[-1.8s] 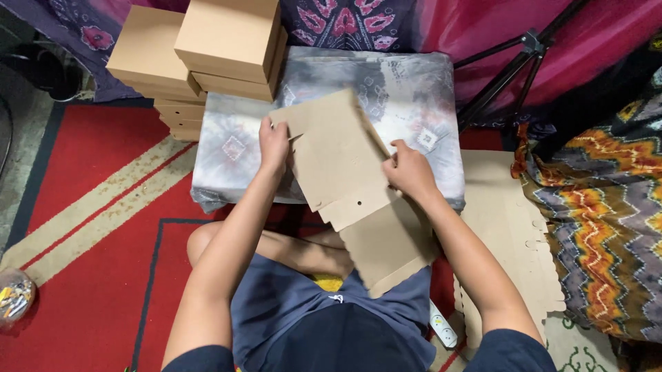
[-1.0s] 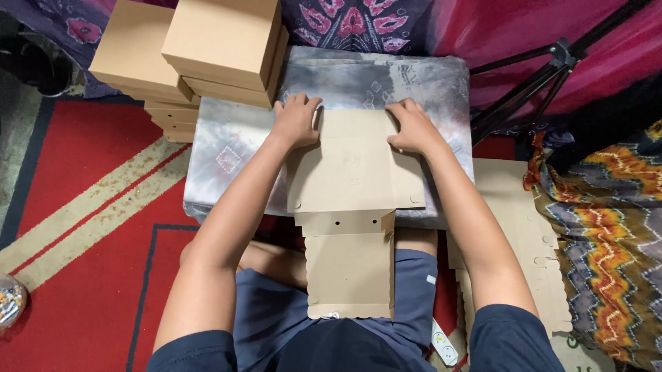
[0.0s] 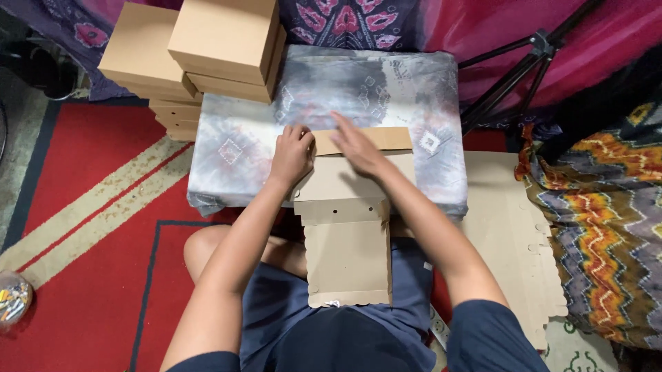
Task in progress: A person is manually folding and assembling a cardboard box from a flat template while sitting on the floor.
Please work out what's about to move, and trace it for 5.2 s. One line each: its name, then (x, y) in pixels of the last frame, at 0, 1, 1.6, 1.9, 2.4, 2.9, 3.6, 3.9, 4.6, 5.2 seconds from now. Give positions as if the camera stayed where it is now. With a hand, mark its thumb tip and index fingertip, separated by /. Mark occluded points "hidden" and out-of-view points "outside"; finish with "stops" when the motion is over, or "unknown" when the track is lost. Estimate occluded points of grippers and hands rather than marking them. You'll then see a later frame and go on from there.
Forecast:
right hand: (332, 137)/(330, 115) (347, 151)/(359, 125) (356, 149)/(369, 121) (323, 146)/(332, 115) (337, 143)/(349, 111) (363, 146)/(380, 117) (346, 139)/(359, 109) (331, 153)/(341, 126) (360, 149)/(374, 123) (362, 148)/(368, 121)

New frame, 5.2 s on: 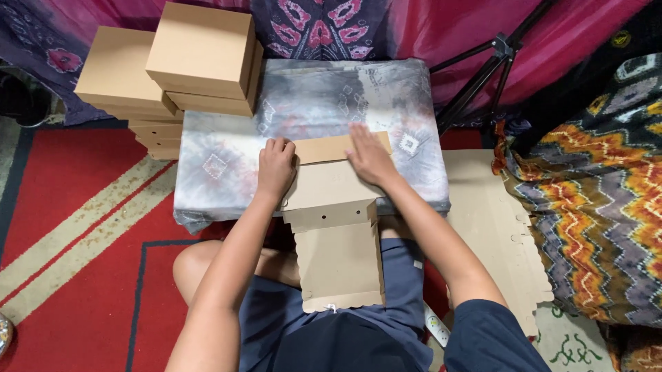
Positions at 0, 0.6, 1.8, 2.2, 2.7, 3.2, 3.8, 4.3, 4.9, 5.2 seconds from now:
left hand: (292, 155)/(291, 155) (292, 155)/(290, 154) (288, 156)/(288, 152) (319, 137)/(319, 134) (291, 129)/(291, 129) (308, 111)/(308, 119) (314, 109)/(313, 114) (276, 122)/(275, 122) (278, 128)/(277, 129) (277, 126)/(276, 119)
right hand: (344, 153)/(347, 127) (341, 154)/(353, 126) (334, 152)/(341, 129) (337, 153)/(346, 128) (335, 153)/(345, 128) (335, 152)/(345, 129) (335, 153)/(345, 128) (335, 153)/(345, 128) (317, 164)/(322, 140) (320, 157)/(322, 128)

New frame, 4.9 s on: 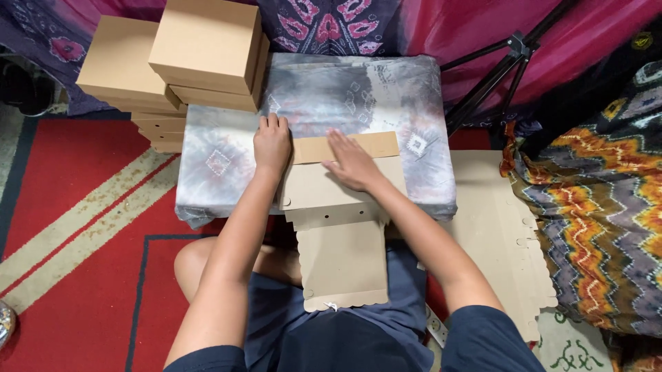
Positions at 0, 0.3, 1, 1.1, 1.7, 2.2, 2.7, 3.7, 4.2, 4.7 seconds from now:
left hand: (282, 126)/(280, 127) (281, 124)/(280, 116) stops
right hand: (320, 165)/(327, 139) (324, 157)/(327, 127) (316, 162)/(320, 130) (325, 164)/(329, 134) (312, 163)/(320, 130) (307, 165)/(311, 132) (311, 158)/(318, 125) (358, 150)/(373, 120) (344, 158)/(354, 129) (320, 162)/(328, 131)

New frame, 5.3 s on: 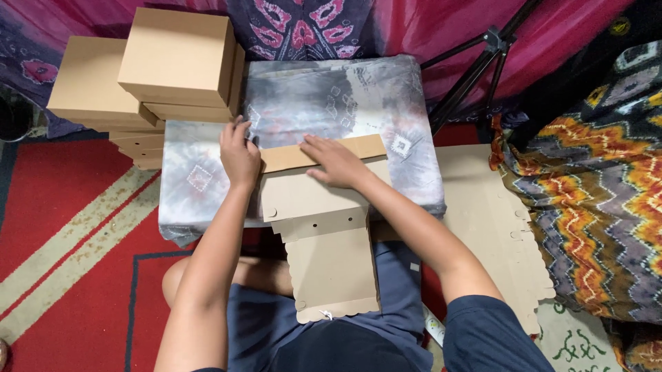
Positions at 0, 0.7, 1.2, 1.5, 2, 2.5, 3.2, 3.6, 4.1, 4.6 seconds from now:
flat brown cardboard box template: (330, 216) (319, 199) (294, 177) (296, 182) (295, 190) stops
left hand: (244, 142)/(251, 125) (289, 174)/(289, 165) (289, 136)/(283, 123) (312, 141)/(313, 112) (320, 166)/(319, 166) (318, 167)/(315, 164) stops
right hand: (307, 175)/(298, 143) (394, 115)/(393, 114) (401, 176)/(399, 171) (389, 134)/(396, 118) (387, 155)/(388, 157) (328, 165)/(321, 139) (325, 171)/(335, 143) (316, 161)/(329, 132) (312, 164)/(326, 135) (313, 157)/(328, 129)

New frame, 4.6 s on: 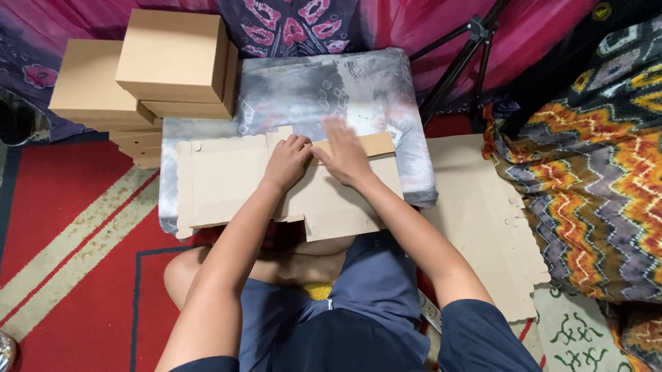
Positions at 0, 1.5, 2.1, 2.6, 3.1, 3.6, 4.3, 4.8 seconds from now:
flat brown cardboard box template: (292, 184) (290, 184) (290, 182) (291, 181) (291, 182) (290, 181) (298, 179) (303, 177)
right hand: (307, 145)/(321, 119) (327, 149)/(339, 123) (334, 154)/(336, 125) (323, 154)/(324, 128) (331, 148)/(337, 124) (332, 146)/(342, 119) (331, 154)/(339, 131) (341, 152)/(348, 128)

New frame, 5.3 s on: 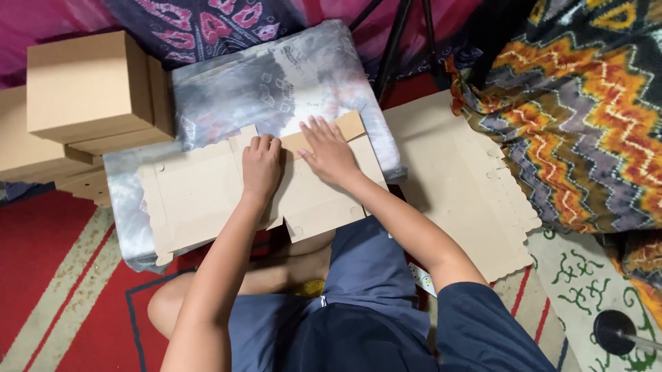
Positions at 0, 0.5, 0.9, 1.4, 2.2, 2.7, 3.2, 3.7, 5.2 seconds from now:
flat brown cardboard box template: (266, 186) (282, 177) (287, 175) stops
left hand: (277, 150)/(275, 149) (293, 143)/(290, 143) (299, 140)/(296, 140) (299, 143)/(295, 142) (300, 142)/(298, 142) (299, 142)/(298, 139) (354, 128)/(349, 126) (353, 132)/(350, 127) (347, 131)/(343, 131)
right hand: (298, 152)/(300, 125) (328, 144)/(335, 115) (322, 146)/(327, 115) (320, 147)/(323, 117) (338, 138)/(338, 111) (351, 143)/(358, 114) (359, 126)/(359, 104) (352, 125)/(358, 102) (359, 136)/(356, 115)

